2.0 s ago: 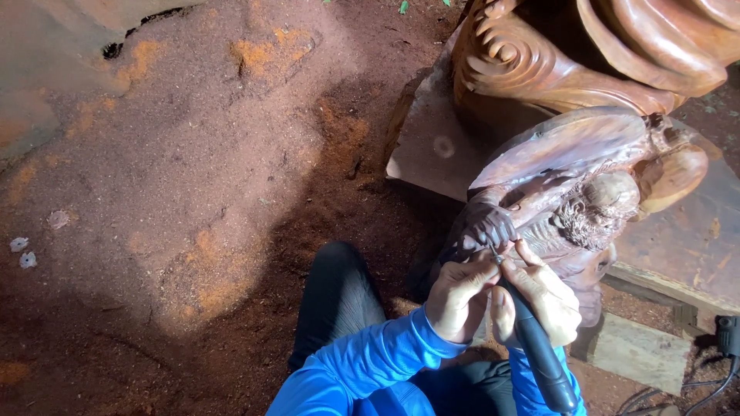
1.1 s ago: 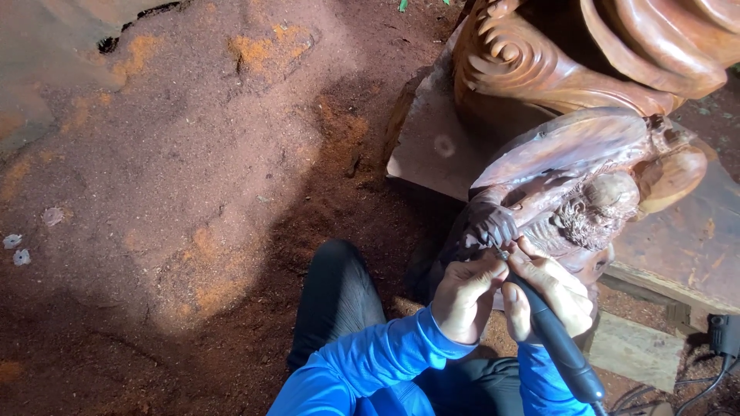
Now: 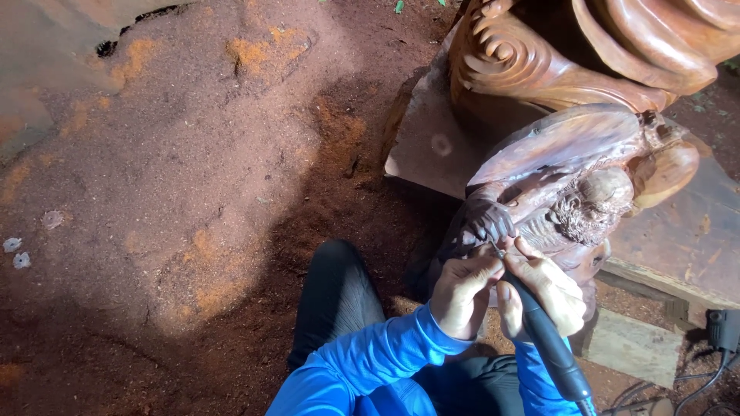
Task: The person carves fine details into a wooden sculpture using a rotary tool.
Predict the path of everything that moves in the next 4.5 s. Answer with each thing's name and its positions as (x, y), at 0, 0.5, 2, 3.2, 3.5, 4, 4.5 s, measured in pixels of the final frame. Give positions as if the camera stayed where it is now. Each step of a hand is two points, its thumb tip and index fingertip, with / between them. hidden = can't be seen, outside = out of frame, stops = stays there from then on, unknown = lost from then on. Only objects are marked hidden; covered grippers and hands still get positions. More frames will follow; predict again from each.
left hand: (494, 267)/(502, 277) (500, 274)/(509, 279) (496, 265)/(508, 268) (501, 259)/(514, 261) (501, 256)/(510, 262) (505, 263)/(513, 274) (515, 275)/(520, 287)
right hand: (502, 285)/(509, 257) (506, 293)/(516, 261) (503, 289)/(511, 257) (513, 276)/(521, 244) (511, 274)/(520, 244) (515, 278)/(523, 247) (518, 295)/(528, 262)

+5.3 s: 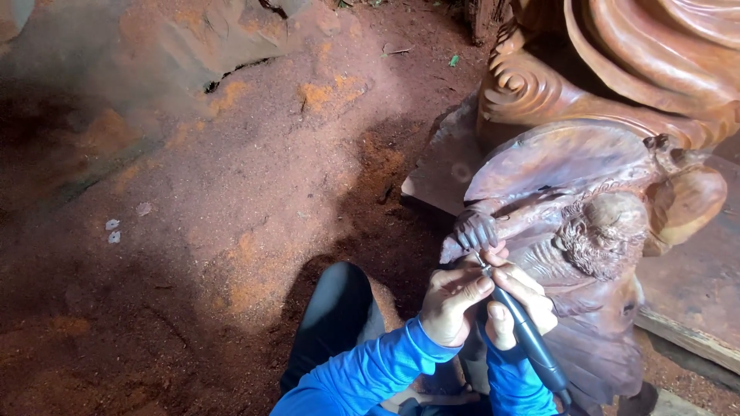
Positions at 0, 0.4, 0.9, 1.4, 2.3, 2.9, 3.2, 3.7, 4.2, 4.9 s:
black rotary carving tool: (527, 335) (523, 332) (536, 325) (550, 313) (520, 342) (505, 340) (484, 344) (493, 308) stops
left hand: (488, 287)/(503, 272) (487, 284)/(502, 268) (494, 283)/(504, 272) (500, 285)/(504, 275) (486, 292)/(503, 272) (478, 301)/(496, 290) (477, 300)/(490, 296) (478, 282)/(490, 279) stops
right hand: (493, 308)/(497, 273) (490, 307)/(497, 269) (499, 303)/(500, 268) (517, 302)/(508, 268) (485, 307)/(495, 280) (466, 338)/(477, 296) (499, 356)/(487, 306) (488, 328)/(493, 287) stops

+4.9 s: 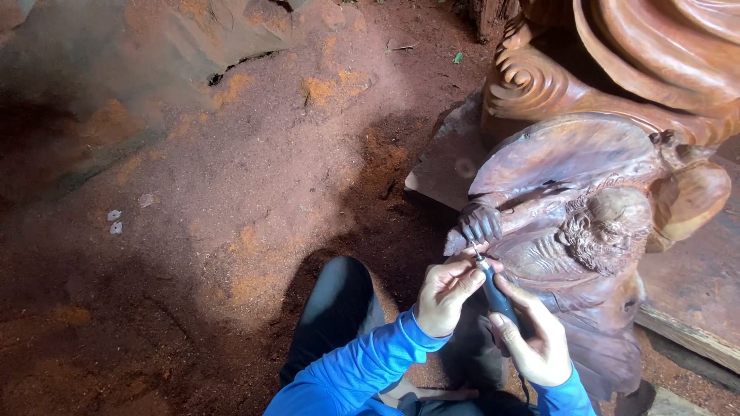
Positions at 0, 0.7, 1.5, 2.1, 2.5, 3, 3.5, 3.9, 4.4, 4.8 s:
black rotary carving tool: (499, 305) (499, 305) (499, 304) (508, 349) (534, 344) (536, 344) (525, 340) stops
left hand: (482, 275)/(497, 271) (482, 274)/(498, 269) (483, 274)/(498, 271) (498, 307)/(519, 306) (502, 295)/(520, 273) (499, 275)/(513, 262) (489, 272)/(507, 253) stops
right hand: (496, 322)/(501, 282) (495, 321)/(498, 281) (493, 321)/(500, 280) (513, 362)/(502, 310) (502, 319)/(518, 281) (488, 299)/(499, 270) (483, 296)/(496, 267) stops

